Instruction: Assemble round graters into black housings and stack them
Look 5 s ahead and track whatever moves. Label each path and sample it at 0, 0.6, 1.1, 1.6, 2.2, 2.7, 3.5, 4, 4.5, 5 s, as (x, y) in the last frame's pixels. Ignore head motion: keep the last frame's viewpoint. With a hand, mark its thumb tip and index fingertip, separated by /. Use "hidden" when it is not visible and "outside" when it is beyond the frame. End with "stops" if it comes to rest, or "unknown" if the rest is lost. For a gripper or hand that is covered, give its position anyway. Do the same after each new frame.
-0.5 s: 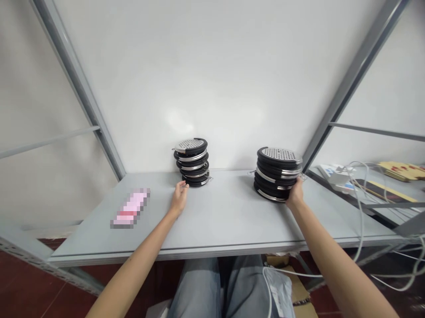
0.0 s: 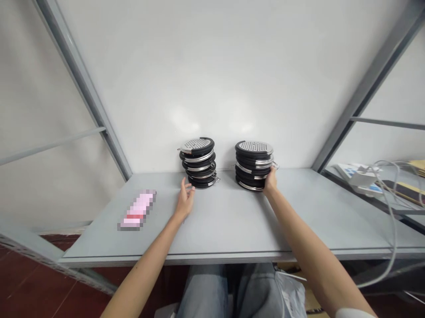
left hand: (193, 187)/(185, 177) (186, 191)/(190, 190) (182, 191)/(186, 190) (188, 191)/(192, 190) (201, 191)/(205, 190) (202, 193)/(205, 193) (200, 194)/(203, 195) stops

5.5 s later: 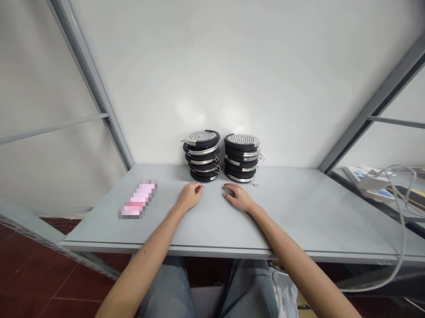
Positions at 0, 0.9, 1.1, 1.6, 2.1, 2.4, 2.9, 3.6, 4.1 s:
left hand: (201, 188)/(204, 189) (201, 189)/(205, 190) (201, 189)/(205, 190) (201, 188)/(204, 190) (196, 180)/(199, 180) (192, 153)/(193, 146) (205, 150)/(207, 139) (202, 147)/(203, 145) (201, 140)/(204, 138)

